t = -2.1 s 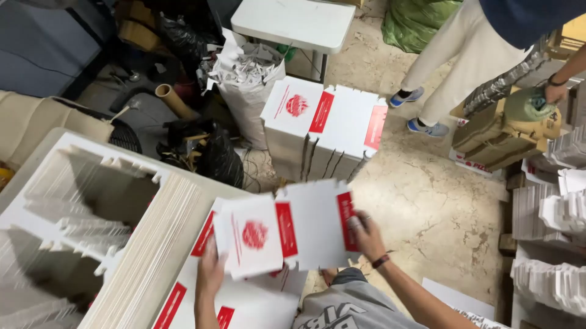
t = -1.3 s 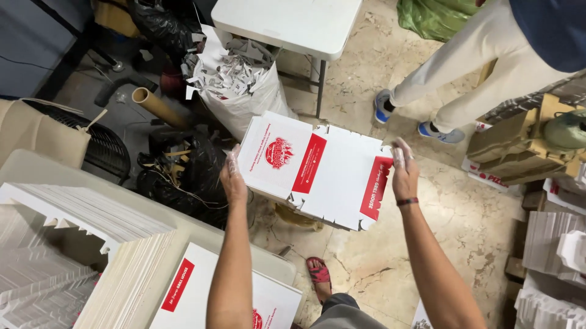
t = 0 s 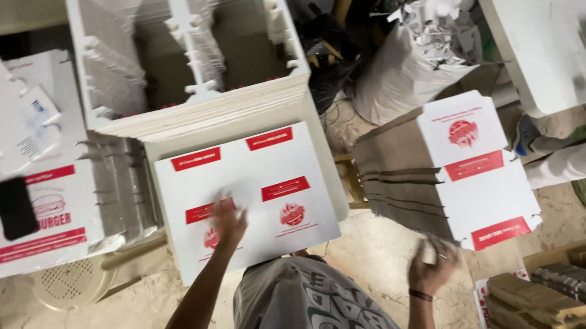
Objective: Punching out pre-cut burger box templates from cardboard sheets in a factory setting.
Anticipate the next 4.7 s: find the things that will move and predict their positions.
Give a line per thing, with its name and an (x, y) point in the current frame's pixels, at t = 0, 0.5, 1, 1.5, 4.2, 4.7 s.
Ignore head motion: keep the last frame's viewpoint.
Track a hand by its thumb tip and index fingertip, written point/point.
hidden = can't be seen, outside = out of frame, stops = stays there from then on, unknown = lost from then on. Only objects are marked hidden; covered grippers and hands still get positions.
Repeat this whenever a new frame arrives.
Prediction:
bunch of white pre-cut cardboard sheets with red print: (245, 196) (253, 196) (250, 194) (249, 195) (254, 177) (255, 175)
left hand: (245, 209)/(230, 192) (185, 241)/(170, 234) (181, 256)/(174, 248) (190, 247)/(185, 242) unknown
right hand: (422, 239)/(427, 236) (342, 222)/(351, 219) (435, 170)/(444, 169) (442, 189)/(447, 174) (333, 210)/(333, 212) (338, 214)/(333, 211)

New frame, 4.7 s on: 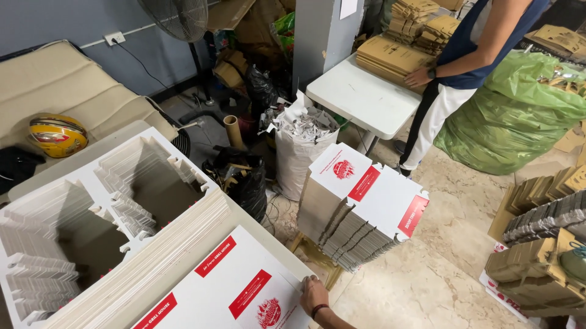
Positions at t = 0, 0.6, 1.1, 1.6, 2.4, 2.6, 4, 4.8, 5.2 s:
bunch of white pre-cut cardboard sheets with red print: (220, 304) (219, 319) (215, 320) (219, 320) outside outside outside outside outside
right hand: (309, 289)/(304, 289) (308, 284)/(304, 285) (297, 278)/(294, 285) (304, 294)/(305, 296) outside/(328, 305) (312, 280)/(303, 286) (312, 313)/(313, 292) outside outside

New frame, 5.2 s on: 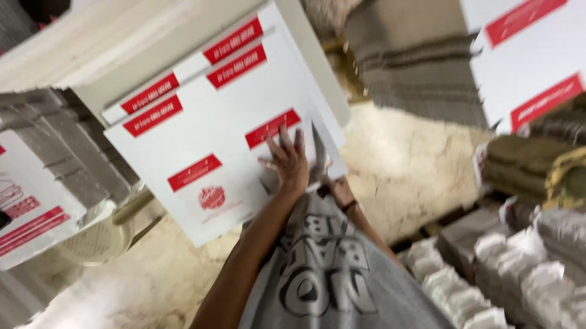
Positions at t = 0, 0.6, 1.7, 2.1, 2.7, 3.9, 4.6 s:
bunch of white pre-cut cardboard sheets with red print: (231, 146) (233, 149) (229, 140) (218, 127) (228, 141) (229, 139) (230, 136)
left hand: (300, 153)/(301, 127) (301, 125)/(291, 90) (290, 113)/(270, 74) (285, 108)/(266, 65) (303, 106)/(265, 72) (258, 133)/(259, 106) (236, 192)/(229, 164)
right hand: (322, 168)/(325, 174) (307, 137)/(316, 152) (318, 98)/(317, 117) (310, 86)/(309, 118) (293, 83)/(307, 87) (359, 186)/(354, 195) (260, 194)/(268, 204)

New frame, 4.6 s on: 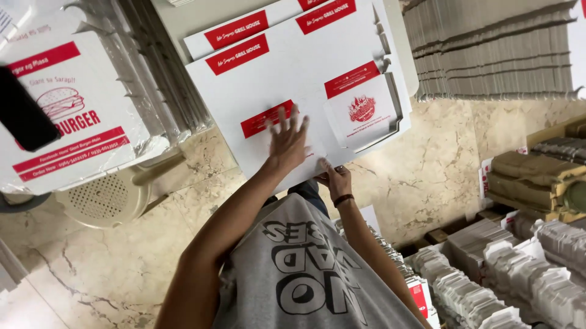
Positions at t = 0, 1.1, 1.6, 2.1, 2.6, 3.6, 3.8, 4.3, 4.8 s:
left hand: (310, 148)/(306, 119) (303, 166)/(293, 125) (302, 168)/(292, 128) (292, 166)/(291, 131) (292, 172)/(293, 130) (253, 161)/(260, 166) (262, 157)/(265, 163) (229, 146)/(253, 156) (231, 136)/(251, 146)
right hand: (323, 160)/(327, 172) (318, 168)/(324, 175) (298, 182)/(299, 189) (289, 191)/(287, 200) (274, 193)/(280, 206) (271, 164)/(281, 165) (272, 166)/(278, 163) (240, 143)/(262, 151) (238, 137)/(262, 146)

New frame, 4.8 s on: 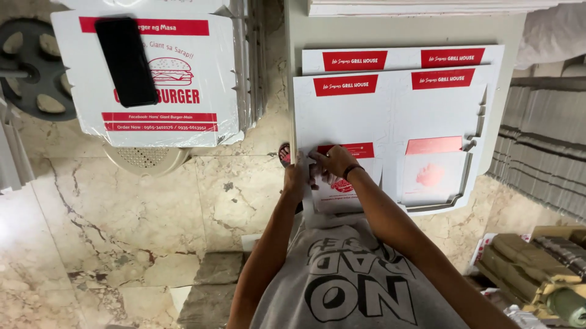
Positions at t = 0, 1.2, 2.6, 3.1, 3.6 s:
left hand: (300, 148)/(313, 163) (311, 179)/(321, 180) (391, 155)/(373, 113) (376, 152)/(367, 108) (356, 152)/(353, 109)
right hand: (310, 155)/(327, 170) (376, 167)/(381, 174) (393, 159)/(380, 174) stops

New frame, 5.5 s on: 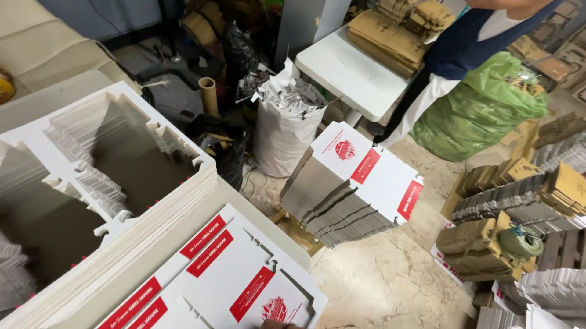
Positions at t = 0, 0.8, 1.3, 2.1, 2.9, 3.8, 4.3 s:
bunch of white pre-cut cardboard sheets with red print: (215, 313) (208, 310) (211, 308) (205, 305) (211, 308) (210, 307) (208, 302)
left hand: (224, 309)/(231, 309) (211, 314)/(240, 311) (208, 318)/(227, 315) (202, 309)/(222, 312) (194, 282)/(215, 297) outside (193, 276)/(172, 256)
right hand: (267, 283)/(267, 287) (213, 315)/(237, 310) (223, 304)/(243, 304) (216, 303)/(236, 306) (216, 304)/(213, 294) outside/(286, 325) (294, 324)/outside

